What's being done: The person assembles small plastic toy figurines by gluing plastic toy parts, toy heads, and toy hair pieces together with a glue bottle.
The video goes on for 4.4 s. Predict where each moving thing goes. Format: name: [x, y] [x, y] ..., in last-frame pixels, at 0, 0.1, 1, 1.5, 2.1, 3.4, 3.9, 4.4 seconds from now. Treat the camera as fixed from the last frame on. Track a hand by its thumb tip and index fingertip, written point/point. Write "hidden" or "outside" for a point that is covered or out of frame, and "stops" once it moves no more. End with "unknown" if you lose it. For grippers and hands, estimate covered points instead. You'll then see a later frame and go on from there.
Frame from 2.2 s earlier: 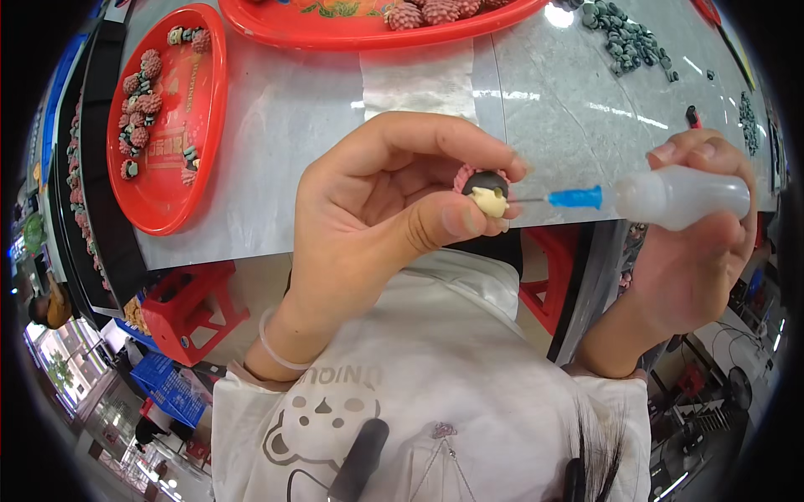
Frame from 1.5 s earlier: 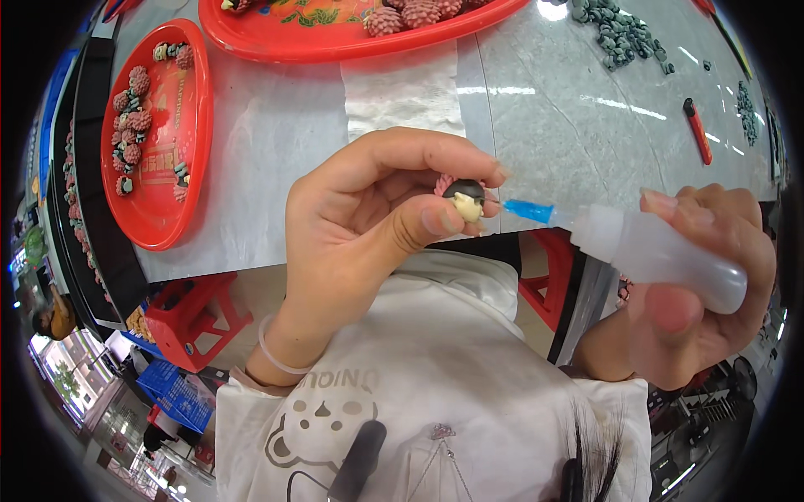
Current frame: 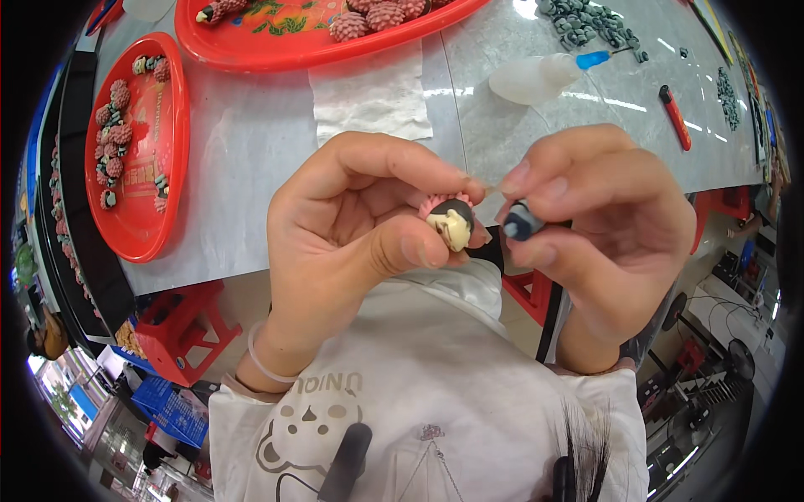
glue bottle with blue nozzle: [540, 78] [540, 78] [540, 78] [608, 102] [634, 170] [540, 76] [532, 83] [532, 83]
pink-haired toy head: [448, 221] [448, 229] [146, 109] hidden hidden hidden hidden hidden
pink-haired toy head: [214, 13] [214, 13] [214, 13] outside [416, 184] [422, 172] [420, 168] [424, 213]
gray-blue toy body: [521, 222] [505, 229] [145, 127] hidden hidden hidden hidden hidden
gray-blue toy body: hidden hidden hidden hidden hidden hidden [577, 46] [596, 194]
left hand: [440, 247]/[430, 164] [434, 260]/[426, 171] [136, 123]/[148, 61] outside [416, 196]/[424, 135] [400, 192]/[418, 139] [398, 186]/[417, 133] [399, 236]/[420, 160]
right hand: [513, 276]/[555, 205] [506, 260]/[561, 186] [614, 201]/[645, 149] [609, 116]/[602, 76] [699, 210]/[643, 111] [532, 100]/[563, 54] [594, 56]/[592, 35] [613, 216]/[615, 171]

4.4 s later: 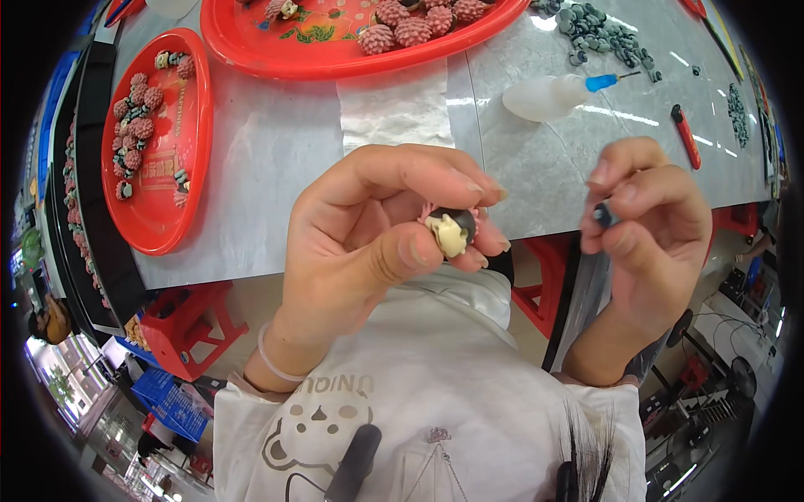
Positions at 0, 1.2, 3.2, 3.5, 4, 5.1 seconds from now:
pink-haired toy head: [448, 228] [475, 244] [264, 156] hidden hidden hidden
gray-blue toy body: [605, 215] [531, 250] [278, 166] hidden hidden hidden
left hand: [427, 250]/[446, 178] [456, 286]/[450, 191] [329, 227]/[315, 139] [136, 133]/[112, 110] [187, 105]/[155, 65] [169, 184]/[150, 156]
right hand: [621, 236]/[624, 193] [540, 316]/[569, 244] [516, 322]/[523, 234] [593, 217]/[554, 209] [630, 168]/[619, 182] [653, 104]/[659, 78]

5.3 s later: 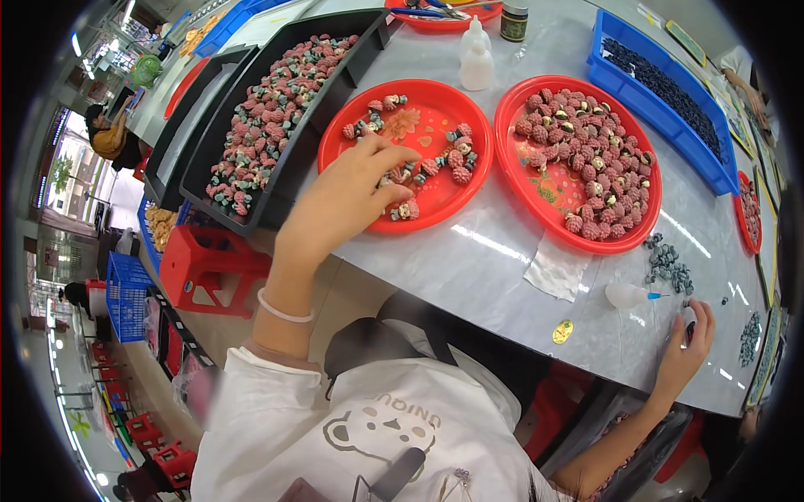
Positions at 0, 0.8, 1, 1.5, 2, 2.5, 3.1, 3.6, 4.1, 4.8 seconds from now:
glue bottle with blue nozzle: [627, 295] [627, 295] [627, 295] [627, 295] [627, 295] [627, 295] [627, 295] [627, 295] [627, 295] [678, 347]
red lighter: [690, 333] [697, 355] [686, 330] [671, 310] [667, 305] [667, 306] [667, 308] [674, 310] [673, 316] [672, 324]
left hand: [398, 191]/[407, 160] [425, 175]/[422, 138] [427, 201]/[428, 156] [429, 189]/[441, 147] [410, 158]/[409, 139] [425, 107]/[436, 95] [431, 121]/[432, 109] [432, 188]/[444, 142] [409, 195]/[406, 147] [449, 151]/[459, 131]
right hand: [688, 321]/[700, 304] [702, 357]/[704, 340] [697, 336]/[691, 315] [691, 295]/[668, 320] [685, 290]/[666, 317] [686, 290]/[666, 301] [686, 289]/[664, 316] [692, 301]/[669, 311] [646, 316]/[664, 294] [673, 355]/[679, 327]

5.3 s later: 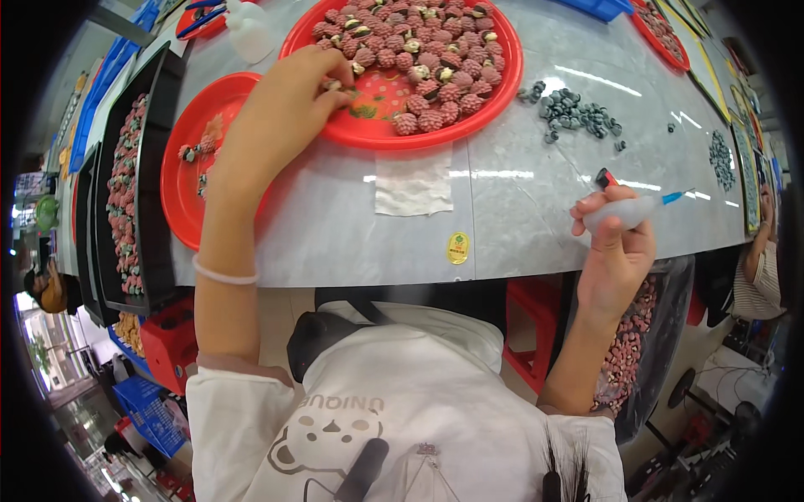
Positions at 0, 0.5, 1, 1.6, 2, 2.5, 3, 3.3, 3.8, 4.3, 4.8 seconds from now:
glue bottle with blue nozzle: [623, 213] [626, 219] [564, 174] [521, 148] stops
red lighter: [607, 181] [607, 181] [607, 181] [586, 173] [570, 163] [636, 141] stops
pink-haired toy head: [333, 85] [447, 228] [451, 237] [460, 235] [462, 240] [456, 239] [461, 245] [464, 238] [467, 251] [468, 251] [454, 244]
left hand: [341, 93]/[339, 82] [452, 240]/[451, 209] [457, 243]/[455, 224] [467, 245]/[463, 227] [470, 249]/[464, 230] [463, 249]/[461, 230] [467, 254]/[467, 233] [468, 249]/[469, 229] [464, 257]/[468, 238] [468, 259]/[472, 241] [458, 249]/[454, 233]
right hand: [619, 220]/[610, 187] [642, 236]/[639, 202] [578, 203]/[587, 165] [613, 132]/[613, 106] [579, 194]/[590, 178] [650, 178]/[658, 163] [618, 137]/[621, 131] [626, 131]/[628, 126] outside [615, 132]/[615, 119] [650, 136]/[650, 131]

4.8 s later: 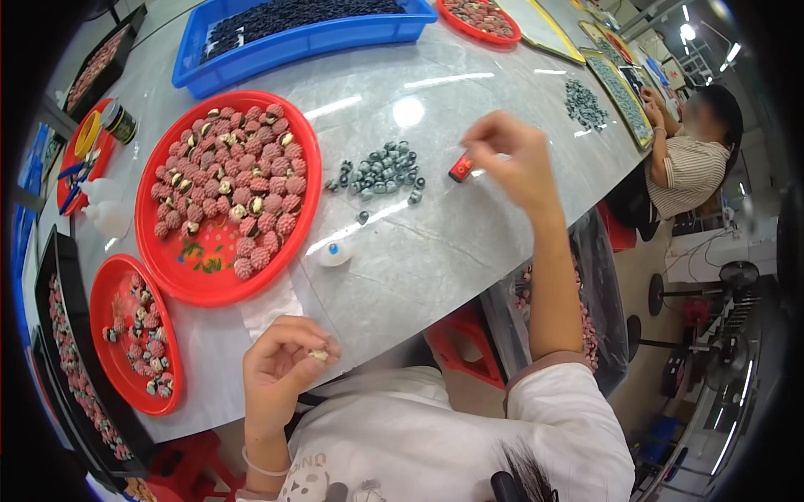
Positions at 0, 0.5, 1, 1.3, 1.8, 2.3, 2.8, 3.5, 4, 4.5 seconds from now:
glue bottle with blue nozzle: [334, 255] [334, 255] [334, 255] [334, 255] [427, 316] [398, 298] [384, 338] [375, 246] [347, 251] [347, 251]
pink-haired toy head: [319, 355] [312, 351] [316, 356] [325, 358] [301, 362] [294, 352] [298, 353] [300, 353] [299, 357] [296, 381]
gray-blue toy body: hidden hidden hidden hidden [310, 258] [310, 258] [310, 258] hidden hidden [318, 371]
left hand: [322, 359]/[316, 345] [315, 355]/[309, 342] [320, 360]/[312, 344] [331, 367]/[325, 344] [291, 370]/[304, 342] [283, 361]/[296, 324] [287, 362]/[298, 327] [293, 361]/[299, 331] [292, 365]/[301, 335] [289, 389]/[290, 353]
right hand: [482, 147]/[481, 142] [678, 121]/[674, 120] [575, 225]/[568, 214] [385, 245]/[379, 211] [438, 321]/[420, 270] [402, 326]/[403, 251] [374, 356]/[385, 277] [368, 272]/[382, 222] [385, 226]/[373, 209] [381, 353]/[372, 318]

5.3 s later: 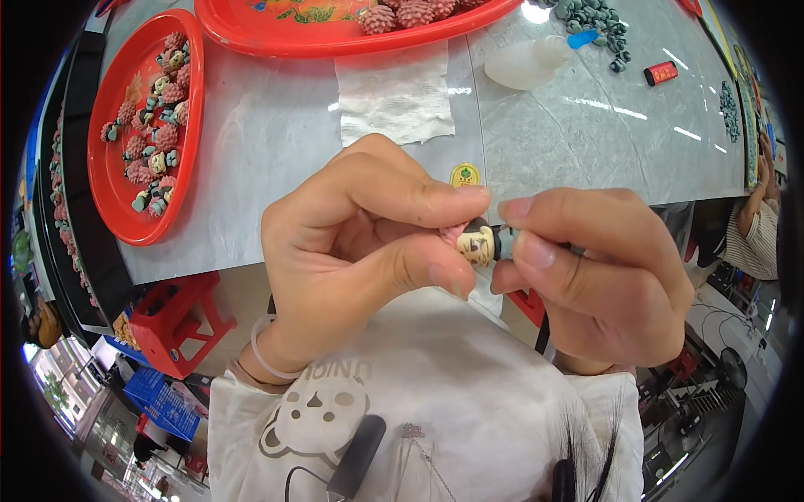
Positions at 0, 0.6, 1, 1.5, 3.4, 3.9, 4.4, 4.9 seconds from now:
glue bottle with blue nozzle: [531, 61] [531, 61] [603, 96] [686, 171] [555, 56] stops
pink-haired toy head: [472, 242] [171, 85] hidden hidden hidden hidden hidden hidden
pink-haired toy head: outside outside outside [466, 149] [462, 175] [492, 215] [466, 173] hidden
gray-blue toy body: [505, 242] [178, 97] hidden hidden hidden hidden hidden hidden
gray-blue toy body: hidden hidden hidden hidden [636, 134] [538, 217] [498, 182] hidden
left hand: [473, 302]/[454, 201] [182, 105]/[182, 51] outside [468, 154]/[461, 102] [459, 185]/[458, 133] [498, 261]/[467, 157] [487, 213]/[454, 139] outside
right hand: [509, 253]/[546, 248] [601, 167]/[635, 107] [597, 120]/[595, 72] [708, 217]/[680, 125] [655, 140]/[643, 105] [525, 270]/[586, 210] [493, 212]/[529, 186] [564, 89]/[576, 45]

